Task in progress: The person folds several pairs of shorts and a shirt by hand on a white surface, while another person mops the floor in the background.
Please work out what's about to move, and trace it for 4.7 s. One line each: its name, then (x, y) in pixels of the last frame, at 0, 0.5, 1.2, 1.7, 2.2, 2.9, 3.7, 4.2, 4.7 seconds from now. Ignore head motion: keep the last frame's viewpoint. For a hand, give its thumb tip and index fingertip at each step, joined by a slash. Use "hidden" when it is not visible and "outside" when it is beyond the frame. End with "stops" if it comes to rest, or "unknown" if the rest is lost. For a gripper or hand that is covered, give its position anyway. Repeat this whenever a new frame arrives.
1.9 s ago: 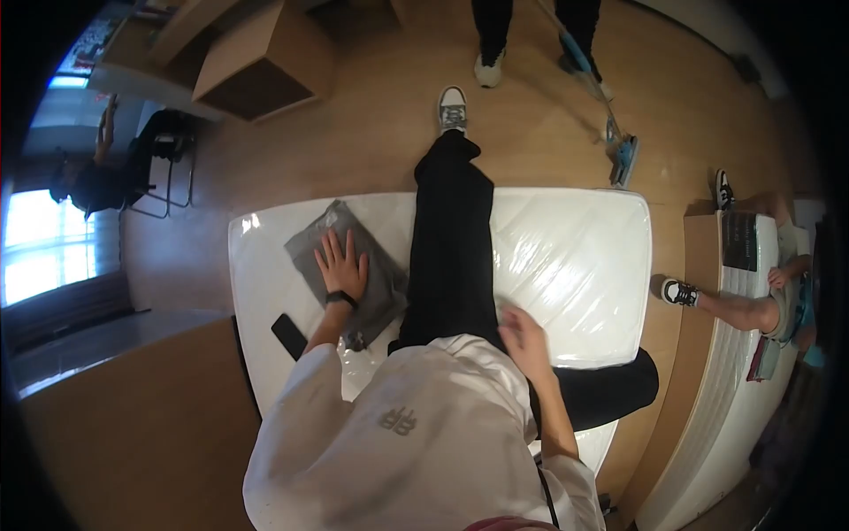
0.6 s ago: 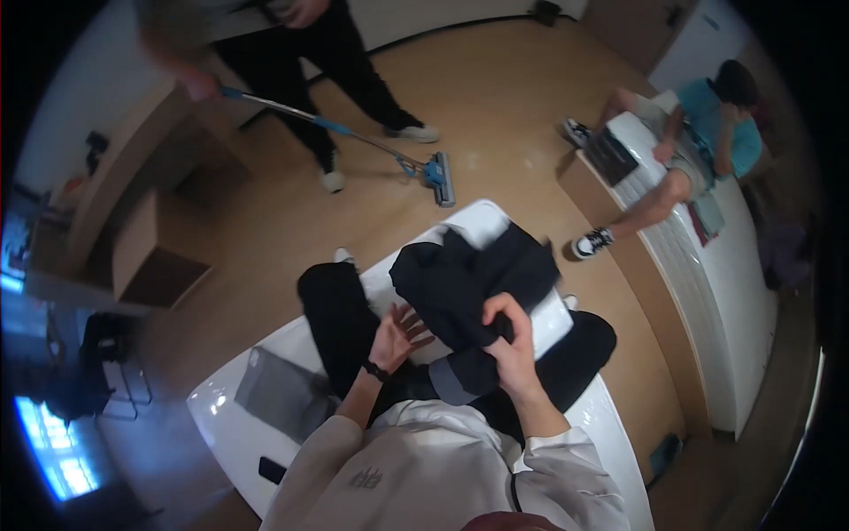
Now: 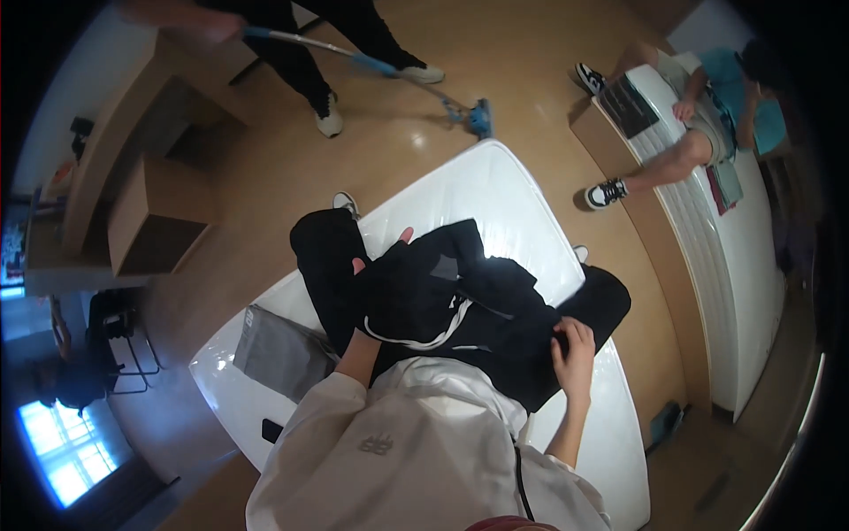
black track pants with white drawstring: (458, 295) (482, 308) (513, 208) (626, 10) hidden (573, 154) (506, 308) (618, 43) outside
left hand: (356, 258)/(405, 239) (435, 356)/(436, 318) (435, 131)/(409, 124) unknown
right hand: (554, 341)/(559, 330) (465, 339)/(472, 318) (614, 172)/(628, 164) unknown

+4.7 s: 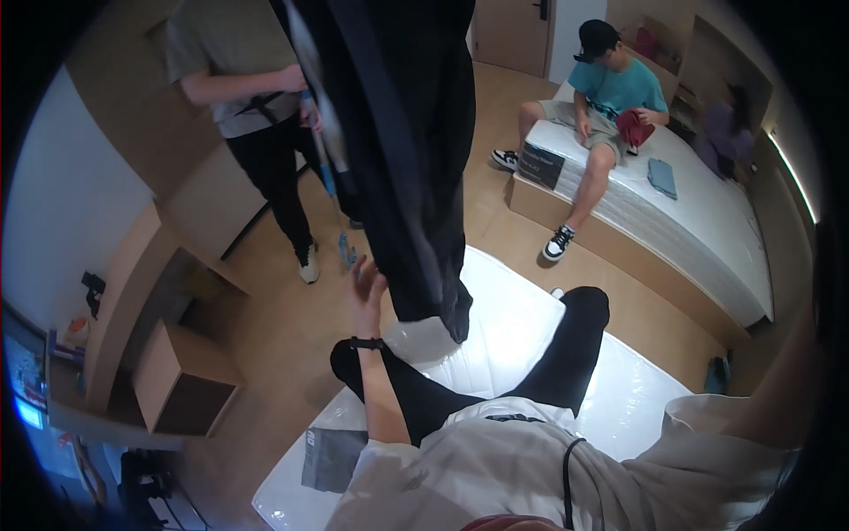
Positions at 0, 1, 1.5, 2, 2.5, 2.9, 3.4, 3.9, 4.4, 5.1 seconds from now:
black track pants with white drawstring: (405, 153) (488, 97) (563, 148) (479, 235) (446, 397) (431, 400) (434, 360) (446, 353) (470, 342) (464, 351)
left hand: (384, 278)/(363, 257) (454, 221)/(461, 213) (507, 320)/(505, 309) (278, 425)/(297, 419) (297, 486)/(311, 484) (253, 494)/(257, 489) (282, 386)/(262, 368) (519, 346)/(499, 325) (456, 307)/(454, 292) (476, 349)/(470, 325)
right hand: outside outside outside (671, 64)/(649, 46) (553, 297)/(556, 297) (536, 302)/(538, 303) (517, 309)/(518, 308) (518, 327)/(524, 322) (514, 326)/(520, 320) (523, 332)/(521, 319)

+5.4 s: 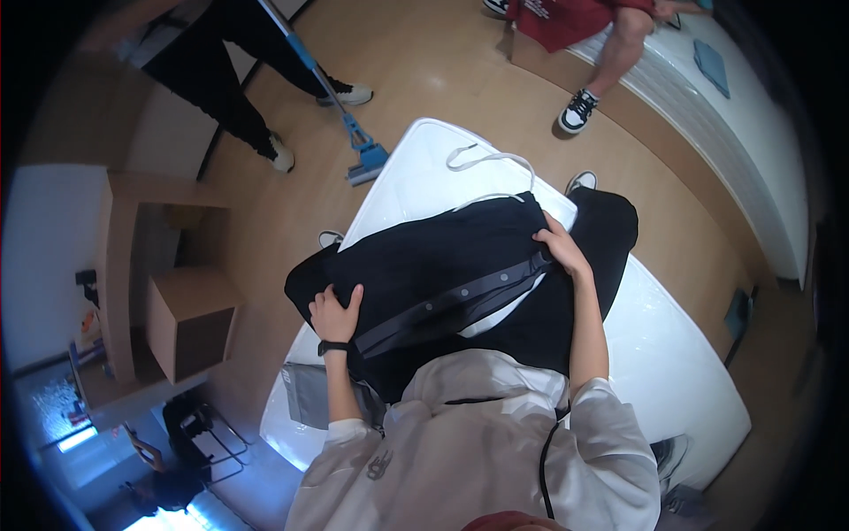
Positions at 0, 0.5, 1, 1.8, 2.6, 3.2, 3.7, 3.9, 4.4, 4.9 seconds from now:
black track pants with white drawstring: (431, 276) (492, 227) (411, 237) (399, 235) (446, 270) (728, 362) (663, 388) (648, 378) stops
left hand: (360, 290)/(329, 284) (485, 264)/(476, 223) (453, 257)/(448, 235) (420, 247)/(404, 249) (413, 266)/(410, 256) (517, 262)/(522, 252) (465, 244)/(479, 241) (458, 243)/(472, 240) (478, 253)/(490, 249) (340, 341)/(318, 335)
right hand: (536, 238)/(530, 213) (622, 181)/(622, 164) (447, 249)/(460, 208) (513, 214)/(526, 200) (487, 261)/(489, 247) (733, 375)/(743, 360) (612, 396)/(633, 373) (616, 385)/(635, 368) (668, 359)/(686, 353) (513, 250)/(518, 225)

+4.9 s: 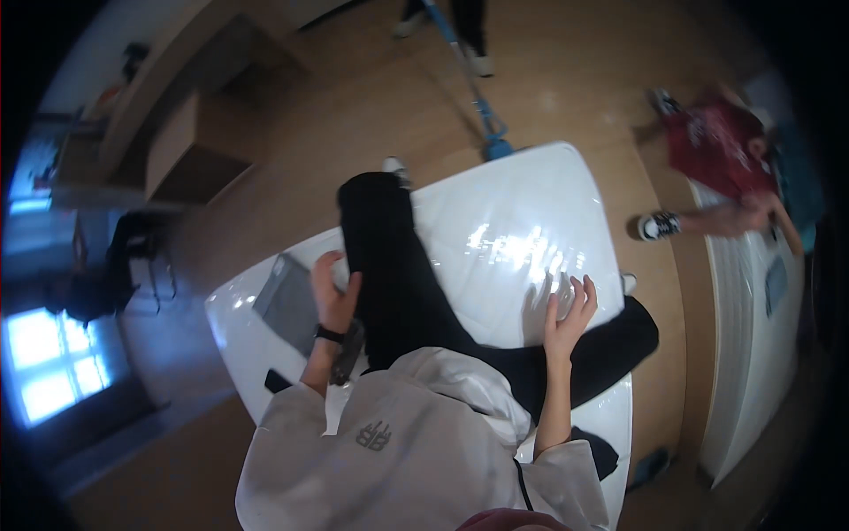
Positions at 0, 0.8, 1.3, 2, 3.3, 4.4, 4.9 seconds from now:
gray shorts: (295, 305) (331, 244) (559, 290) (558, 272) (531, 316) (517, 239) (500, 219)
left hand: (354, 274)/(338, 256) (290, 261)/(297, 236) (493, 242)/(496, 225) (457, 244)/(457, 248) (418, 345)/(419, 331) (444, 309)/(438, 291) (467, 316)/(466, 286)
right hand: (558, 297)/(576, 281) (516, 285)/(518, 272) (556, 304)/(564, 290) (655, 314)/(656, 306) (518, 408)/(518, 390) (541, 339)/(570, 318) (484, 323)/(477, 300)

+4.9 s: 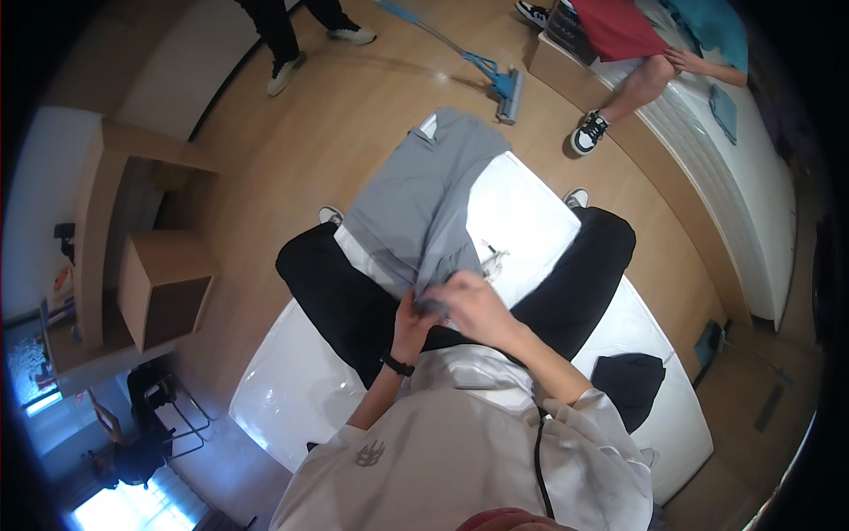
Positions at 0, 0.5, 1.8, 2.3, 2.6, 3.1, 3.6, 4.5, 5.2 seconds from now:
gray shorts: (424, 212) (432, 204) hidden (513, 161) (544, 165) (708, 65) (454, 209) stops
left hand: (441, 313)/(427, 286) (443, 319)/(425, 271) (478, 245)/(504, 241) (406, 225)/(444, 208) (387, 220)/(431, 204) (443, 229)/(487, 223) (320, 274)/(340, 248) (393, 268)/(364, 260) (389, 259)/(386, 266)
right hand: (453, 313)/(433, 296) (478, 309)/(455, 287) unknown

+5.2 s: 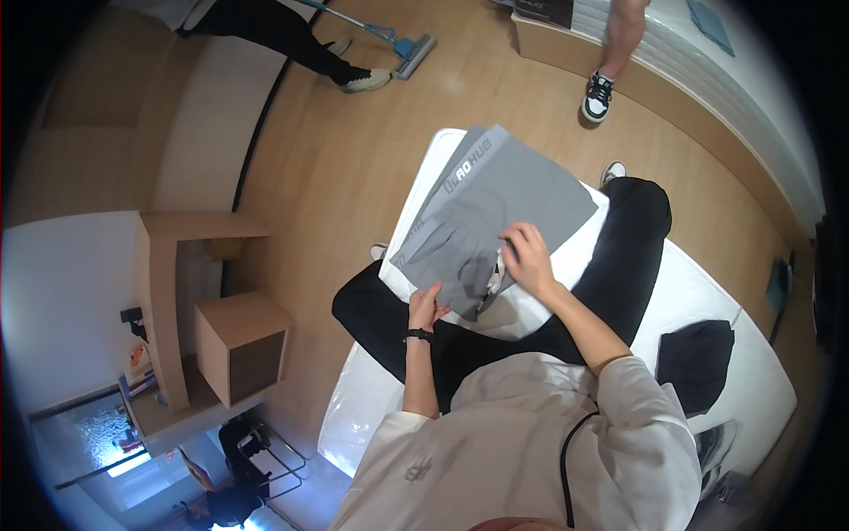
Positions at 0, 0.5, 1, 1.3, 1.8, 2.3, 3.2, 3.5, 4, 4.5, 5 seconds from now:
gray shorts: (488, 219) (432, 275) (468, 259) (451, 260) (453, 258) (459, 239) (398, 419) (394, 432) (394, 432) hidden hidden
left hand: (438, 284)/(437, 290) (371, 308)/(369, 300) (447, 240)/(433, 222) (493, 259)/(471, 224) (419, 274)/(415, 277) (432, 260)/(433, 246) (380, 440)/(379, 431) (366, 451)/(350, 455) (373, 409)/(352, 410) (286, 521)/(236, 513) outside
right hand: (503, 247)/(503, 235) (542, 200)/(546, 189) (536, 200)/(540, 190) (532, 202)/(532, 195) (536, 200)/(536, 197) (531, 202)/(529, 199) (536, 203)/(535, 197) (530, 206)/(528, 198) (537, 213)/(536, 208) (654, 262)/(660, 246) (709, 354)/(717, 369)

